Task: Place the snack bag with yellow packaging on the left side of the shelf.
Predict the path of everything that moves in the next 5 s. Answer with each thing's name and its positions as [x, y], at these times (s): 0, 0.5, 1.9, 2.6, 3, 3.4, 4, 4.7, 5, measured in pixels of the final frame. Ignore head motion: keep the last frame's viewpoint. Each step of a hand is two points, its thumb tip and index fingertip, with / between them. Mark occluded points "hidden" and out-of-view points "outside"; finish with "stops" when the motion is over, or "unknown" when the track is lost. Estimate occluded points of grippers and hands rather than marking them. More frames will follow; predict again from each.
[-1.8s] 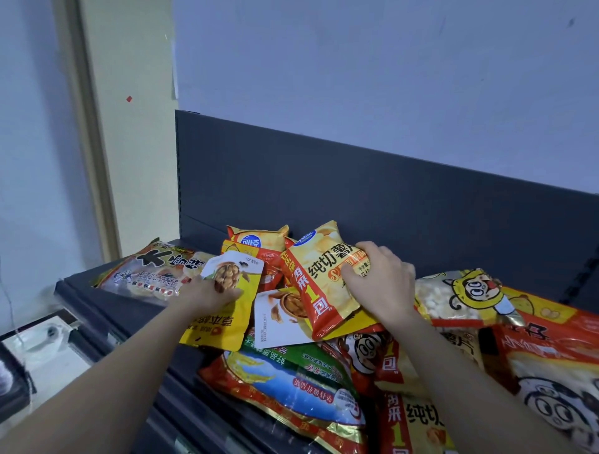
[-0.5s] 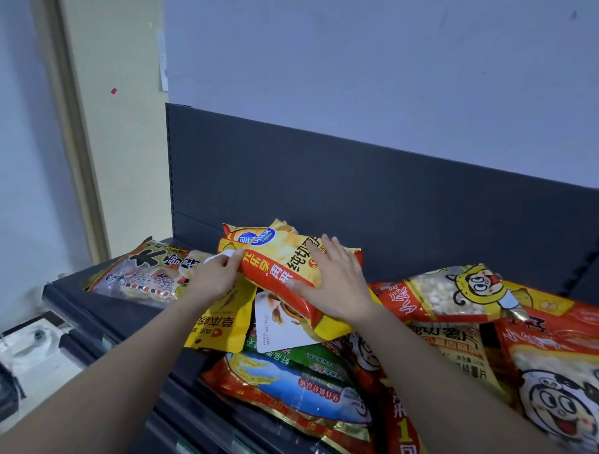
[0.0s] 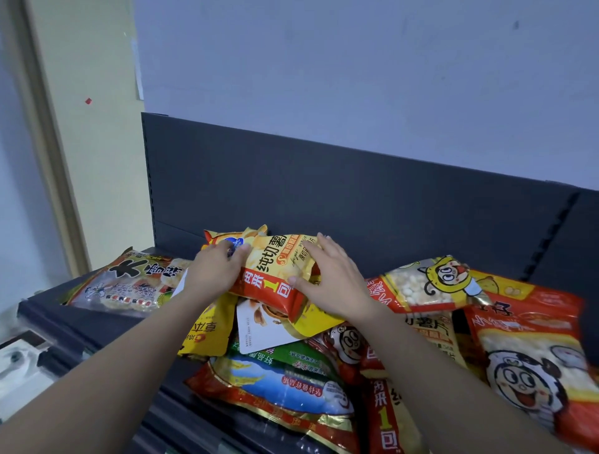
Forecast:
left hand: [246, 241]/[232, 246] [332, 236]/[321, 213] outside outside outside outside outside outside unknown
right hand: [288, 275]/[305, 236] [364, 273]/[377, 238] outside outside outside outside unknown

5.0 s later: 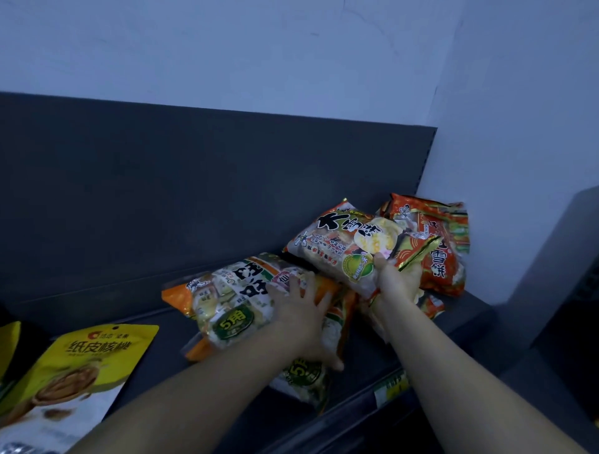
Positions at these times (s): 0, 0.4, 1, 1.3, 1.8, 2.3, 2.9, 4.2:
clear snow rice cracker bag: [358, 246] [357, 275] [337, 280] [327, 283] [319, 290] [313, 294] [325, 291] [297, 296]
orange and white senbei bag: [241, 300] [231, 292] [214, 306] [193, 310] [167, 321] [163, 316] [191, 325] [165, 333]
orange and white senbei bag: [307, 360] [283, 359] [272, 371] [253, 381] [236, 381] [185, 404] stops
left hand: [341, 364]/[330, 286] [272, 365]/[310, 291] [292, 349]/[310, 304] [299, 365]/[296, 311] [258, 374]/[258, 335] [254, 301]/[251, 308] [337, 334]/[325, 290] [269, 359]/[242, 295]
right hand: [372, 252]/[400, 258] [363, 280]/[381, 285] [357, 284]/[368, 311] [339, 289]/[358, 319] [330, 308]/[354, 316] [356, 288]/[375, 290] [377, 274]/[388, 287] [278, 303]/[295, 265]

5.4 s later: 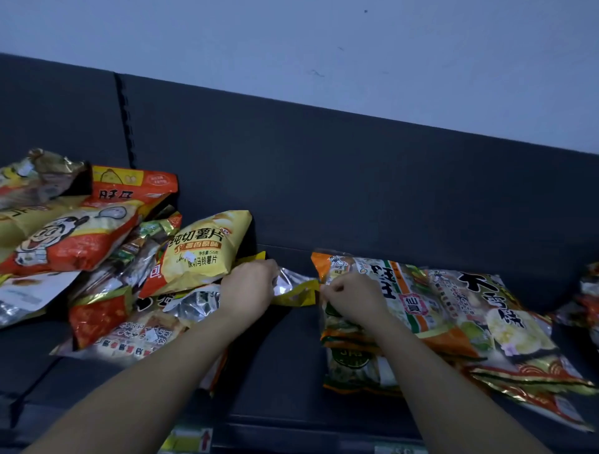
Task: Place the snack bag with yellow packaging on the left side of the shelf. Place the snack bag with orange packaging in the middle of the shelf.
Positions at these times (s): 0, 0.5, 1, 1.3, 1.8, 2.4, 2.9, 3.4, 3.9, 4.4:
yellow and white walnut pouch: [290, 287] [309, 251] [311, 245] [270, 266] [253, 283] [255, 192] [123, 168] outside outside outside
yellow and white walnut pouch: [201, 301] [201, 301] [201, 301] [201, 301] [222, 318] [222, 257] [114, 256] outside outside outside
yellow and red potato chip bag: [198, 253] [198, 253] [204, 254] [207, 252] [217, 246] [198, 179] [75, 149] outside outside [2, 189]
left hand: [264, 276]/[269, 284] [288, 234]/[292, 241] [240, 277]/[228, 238] [203, 231]/[190, 220] [216, 253]/[206, 241] [138, 157]/[140, 146] outside outside outside outside
right hand: [321, 283]/[338, 308] [324, 228]/[309, 270] [328, 248]/[324, 249] [288, 272]/[294, 273] [271, 285]/[270, 293] [279, 198]/[289, 219] [175, 178]/[169, 189] outside outside outside

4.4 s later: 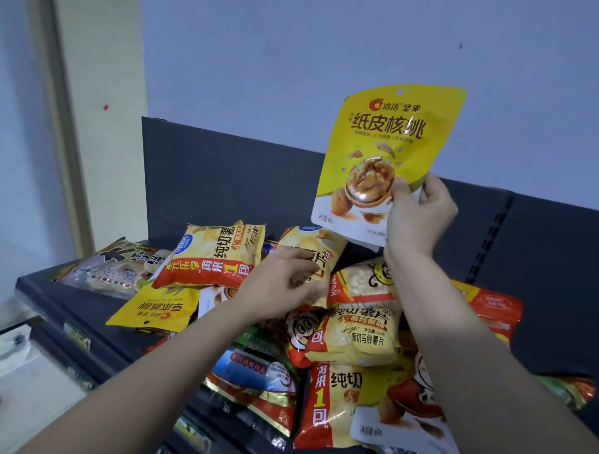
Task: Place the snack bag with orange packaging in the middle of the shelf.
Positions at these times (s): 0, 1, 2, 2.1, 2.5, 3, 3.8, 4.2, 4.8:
yellow and white walnut pouch: [379, 170] [128, 170] [122, 199] [123, 199] [116, 235] [109, 250] [127, 255] [127, 255] hidden
yellow and white walnut pouch: [360, 242] [116, 219] [102, 232] [101, 233] [93, 268] [92, 273] [101, 281] [101, 281] hidden
yellow and red potato chip bag: [307, 262] [288, 265] stops
clear snow rice cracker bag: [114, 268] [114, 268] [104, 248] [87, 227] [53, 187] [64, 174] [159, 137] [288, 176] outside
left hand: [328, 285]/[321, 265] [105, 189]/[128, 207] [70, 232]/[73, 233] [56, 213]/[59, 215] [21, 177]/[19, 179] [37, 162]/[27, 171] [130, 136]/[125, 144] [246, 176]/[245, 189] [496, 272]/[488, 294]
right hand: [400, 181]/[400, 184] [177, 186]/[168, 181] [166, 213]/[157, 211] [165, 213]/[156, 209] [158, 250]/[156, 242] [133, 246]/[158, 239] [219, 170]/[228, 171] [352, 213]/[358, 215] outside

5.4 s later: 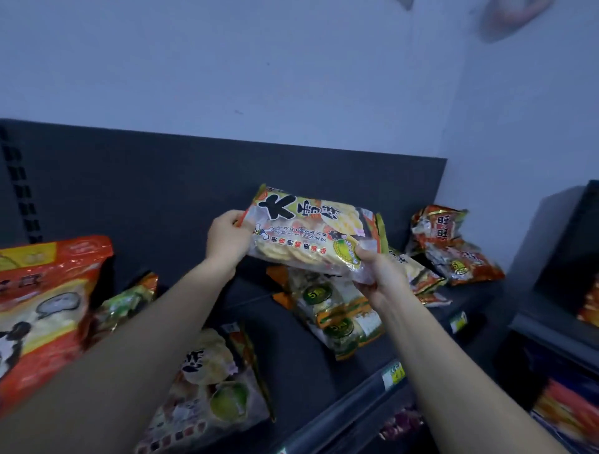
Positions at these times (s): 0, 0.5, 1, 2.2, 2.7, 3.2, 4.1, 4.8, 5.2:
clear snow rice cracker bag: [314, 234] [385, 242] [403, 250] [431, 264] stops
clear snow rice cracker bag: [201, 388] [201, 388] [201, 388] [202, 388] [213, 360] [304, 261] [396, 237] [398, 235] [370, 241]
left hand: [253, 216]/[256, 224] [351, 240]/[340, 226] [346, 277]/[328, 264] [238, 407]/[190, 363] [208, 360]/[180, 353] [265, 284]/[243, 286] [410, 247]/[385, 242] [402, 248]/[390, 239] [336, 256]/[322, 249]
right hand: [350, 251]/[356, 250] [415, 261]/[430, 257] [398, 272]/[398, 268] [224, 367]/[233, 344] [241, 331]/[244, 332] [337, 251]/[339, 257] [425, 247]/[426, 247] [420, 241]/[416, 240] [364, 238]/[360, 229]

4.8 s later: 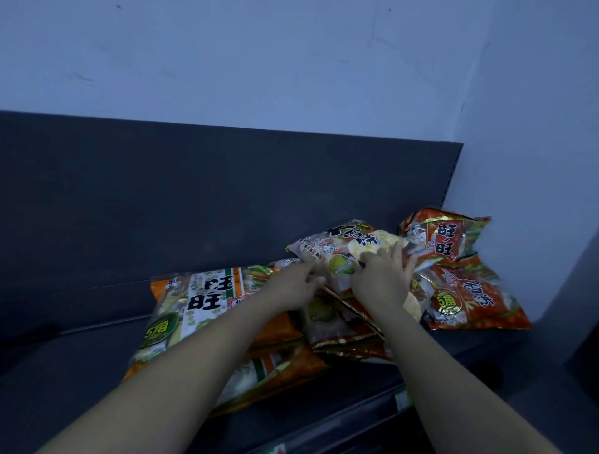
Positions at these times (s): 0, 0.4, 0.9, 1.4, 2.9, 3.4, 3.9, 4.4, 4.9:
clear snow rice cracker bag: [351, 251] [275, 266] stops
orange-red cartoon boy snack bag: outside outside outside outside [15, 234] outside outside stops
red and gold rice cracker bag: outside outside outside outside outside outside outside outside [226, 204]
left hand: [324, 275]/[318, 258] [204, 281]/[198, 267] outside outside outside outside outside outside [171, 227]/[191, 252]
right hand: [359, 265]/[360, 262] [254, 258]/[263, 242] outside/[17, 307] outside outside/[0, 281] outside outside outside [231, 238]/[256, 229]

